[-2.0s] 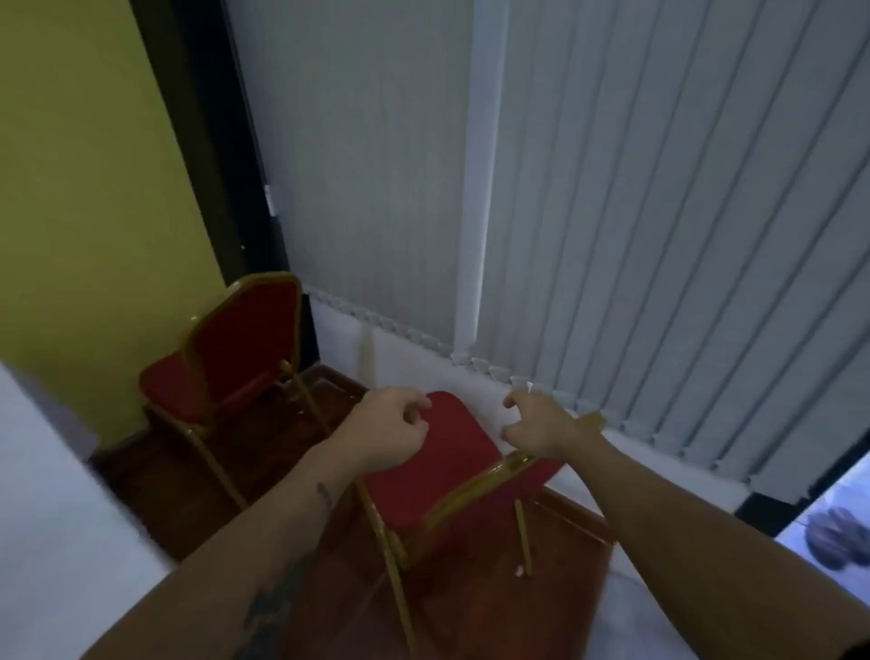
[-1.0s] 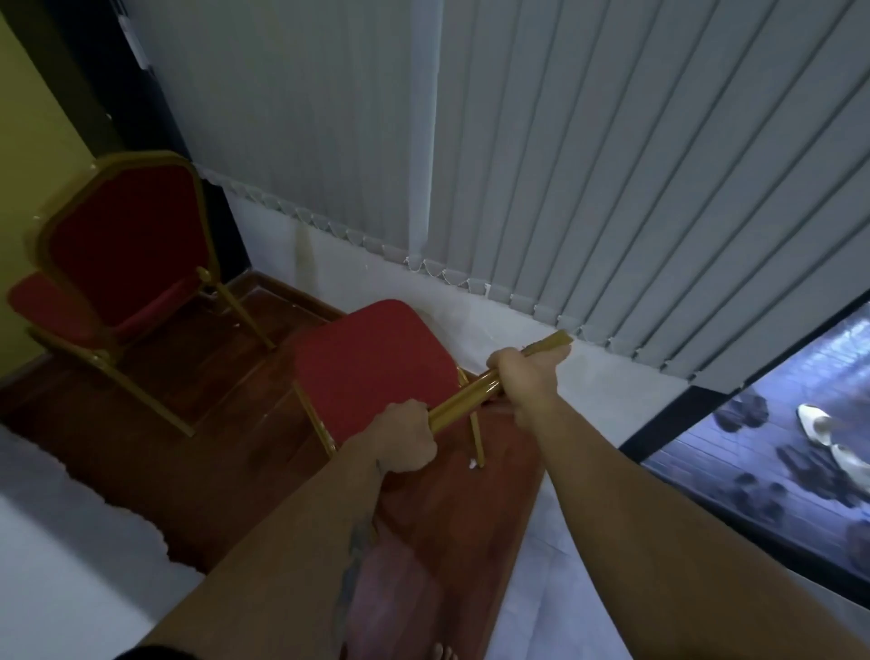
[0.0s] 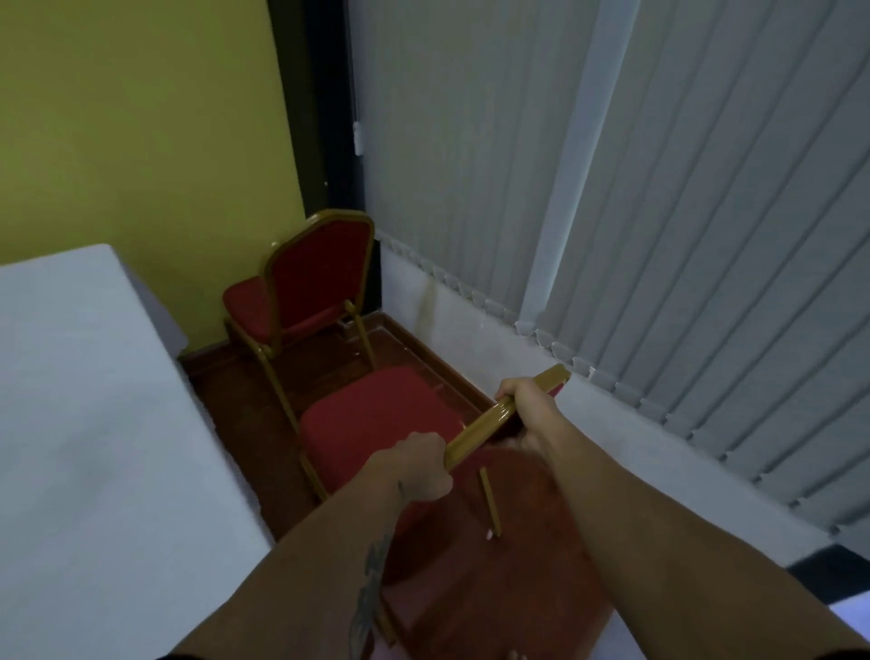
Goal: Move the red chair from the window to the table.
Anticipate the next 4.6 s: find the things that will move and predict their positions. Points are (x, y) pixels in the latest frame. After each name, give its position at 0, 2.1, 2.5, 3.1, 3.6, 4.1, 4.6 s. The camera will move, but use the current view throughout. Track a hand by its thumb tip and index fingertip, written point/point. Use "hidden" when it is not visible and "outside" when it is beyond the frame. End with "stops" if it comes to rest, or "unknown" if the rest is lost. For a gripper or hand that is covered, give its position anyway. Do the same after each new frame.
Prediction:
red chair with gold frame: (404, 429) (480, 362) (440, 380) (412, 350) (379, 323) (349, 329) (349, 313)
right hand: (494, 403)/(497, 400) (488, 313)/(493, 312) (454, 309)/(455, 310) (401, 296)/(401, 298) (361, 284)/(360, 284) (329, 293)/(307, 307) (312, 287)/(310, 294)

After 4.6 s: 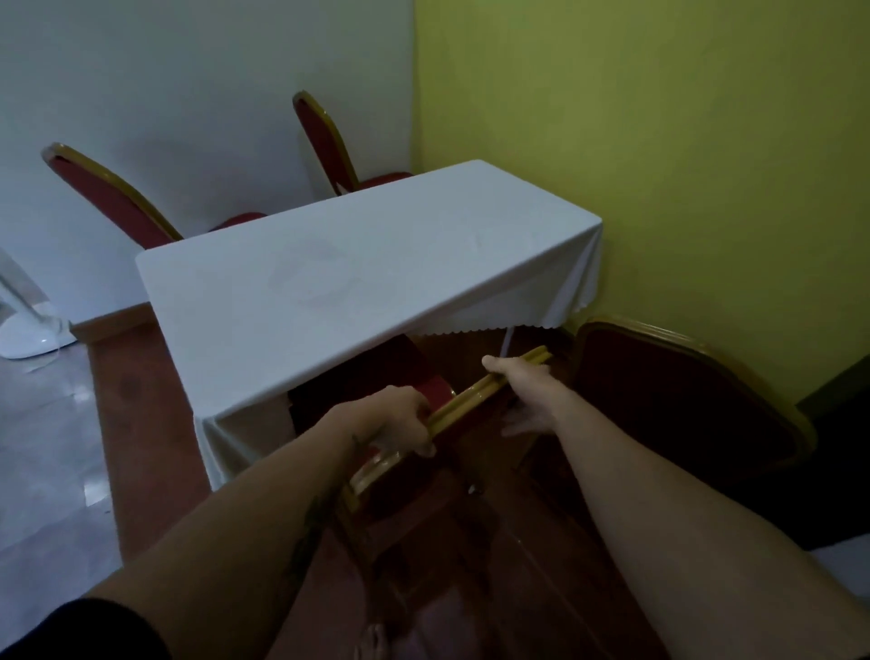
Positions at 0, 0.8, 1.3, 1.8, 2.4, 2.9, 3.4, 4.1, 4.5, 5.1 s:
red chair with gold frame: (428, 415) (451, 393) stops
red chair with gold frame: (666, 415) (654, 411) (643, 411) (638, 422) (630, 434) (603, 400) (577, 385) (567, 386) (538, 381) (524, 360)
left hand: (434, 446)/(430, 417) (669, 334)/(671, 331) (669, 351)/(666, 349) (737, 436)/(717, 418) (648, 426)/(645, 424) (686, 423)/(678, 419) (704, 400)/(691, 396) (713, 408)/(696, 405) (678, 395)/(663, 387) (624, 353)/(619, 337)
right hand: (481, 363)/(511, 375) (750, 390)/(759, 364) (757, 407)/(711, 383) (834, 480)/(858, 456) (783, 433)/(799, 439) (805, 390)/(801, 395) (786, 346)/(779, 350) (778, 341)/(772, 343) (731, 329)/(725, 329) (675, 292)/(668, 296)

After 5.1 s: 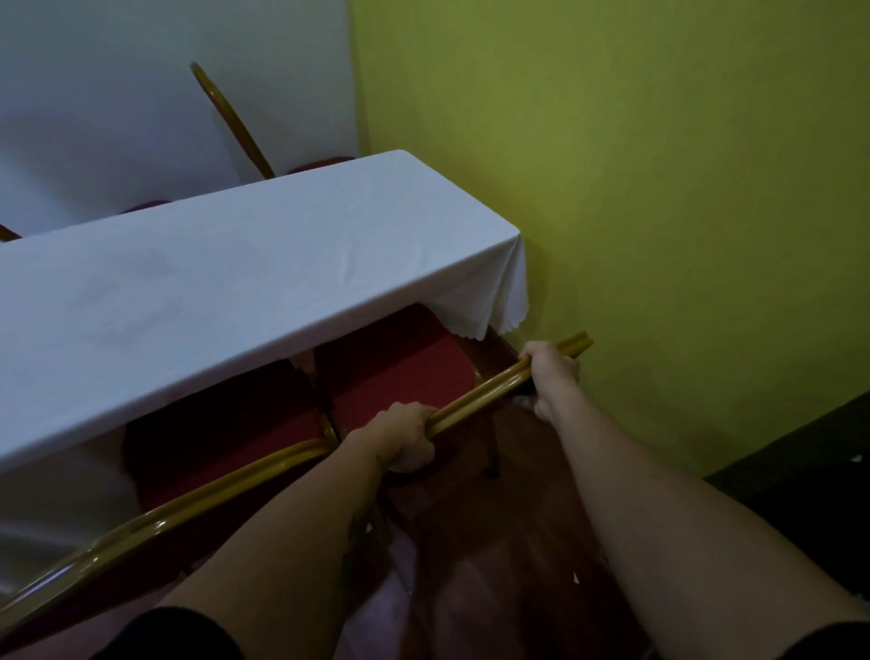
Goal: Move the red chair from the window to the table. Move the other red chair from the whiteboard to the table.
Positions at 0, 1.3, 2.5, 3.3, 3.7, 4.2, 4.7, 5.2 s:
red chair with gold frame: (421, 392) (420, 368) hidden hidden hidden hidden hidden (232, 238)
red chair with gold frame and white legs: (143, 205) (143, 205) (143, 205) (143, 205) (143, 205) (137, 253) (155, 254) (173, 270)
left hand: (427, 445)/(443, 413) (425, 401)/(426, 392) outside outside outside outside outside outside
right hand: (519, 359)/(524, 356) (509, 312)/(540, 320) outside outside outside outside outside outside

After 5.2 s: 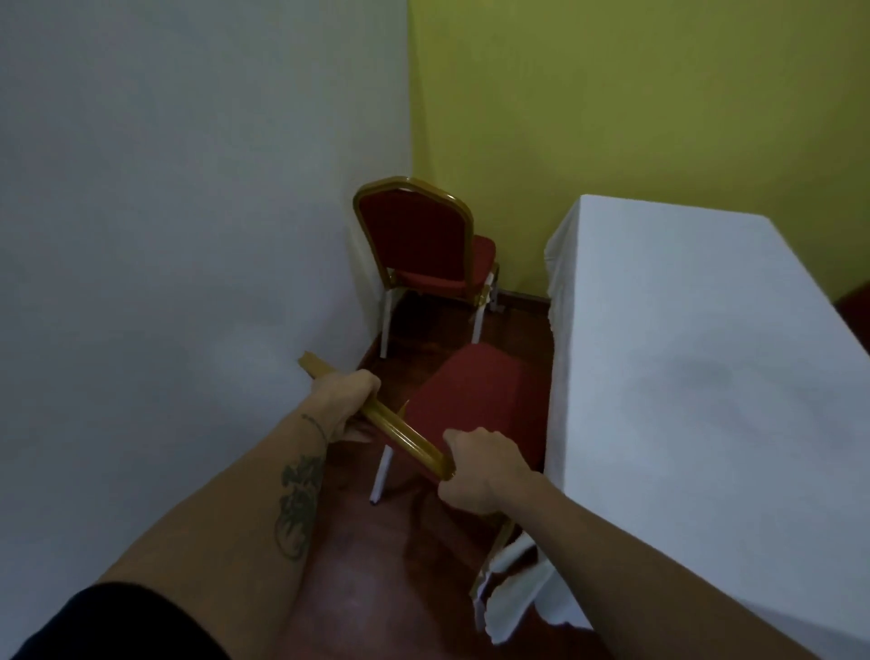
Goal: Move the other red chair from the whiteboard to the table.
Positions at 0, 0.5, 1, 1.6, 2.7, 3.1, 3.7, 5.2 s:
red chair with gold frame and white legs: (435, 422) (461, 405) (464, 404) (467, 403) (448, 392) (453, 389) (483, 383) (480, 342)
left hand: (374, 391)/(370, 399) (392, 345)/(386, 351) (384, 332)/(380, 324) (393, 308)/(394, 307) (374, 295)/(376, 270) (388, 292)/(389, 264) (428, 289)/(416, 267) (402, 193)/(403, 192)
right hand: (443, 483)/(449, 465) (415, 419)/(438, 414) (369, 398)/(400, 386) (363, 370)/(395, 362) (340, 358)/(376, 357) (352, 350)/(388, 350) (378, 355)/(419, 356) (435, 221)/(453, 201)

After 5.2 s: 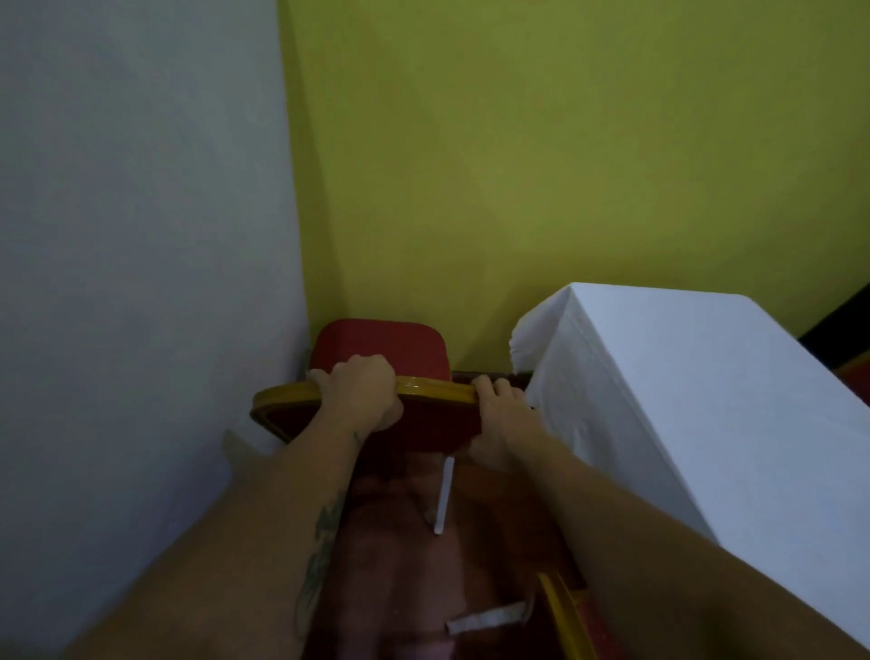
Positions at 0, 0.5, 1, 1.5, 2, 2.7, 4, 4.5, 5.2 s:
red chair with gold frame and white legs: (394, 401) (401, 421) (410, 463) (415, 483) (411, 487) (457, 453) (554, 405) (562, 414) (558, 445)
left hand: (377, 405)/(378, 399) (348, 425)/(359, 422) (351, 436)/(306, 401) (342, 441)/(283, 433) (332, 424)/(274, 401) (398, 375)/(387, 366) (526, 329)/(513, 315) (545, 340)/(516, 318) (546, 398)/(501, 340)
right hand: (460, 448)/(472, 386) (467, 464)/(472, 428) (448, 527)/(458, 512) (437, 563)/(446, 530) (364, 593)/(386, 536) (370, 474)/(415, 400) (524, 413)/(539, 373) (537, 439)/(553, 405) (575, 573)/(605, 572)

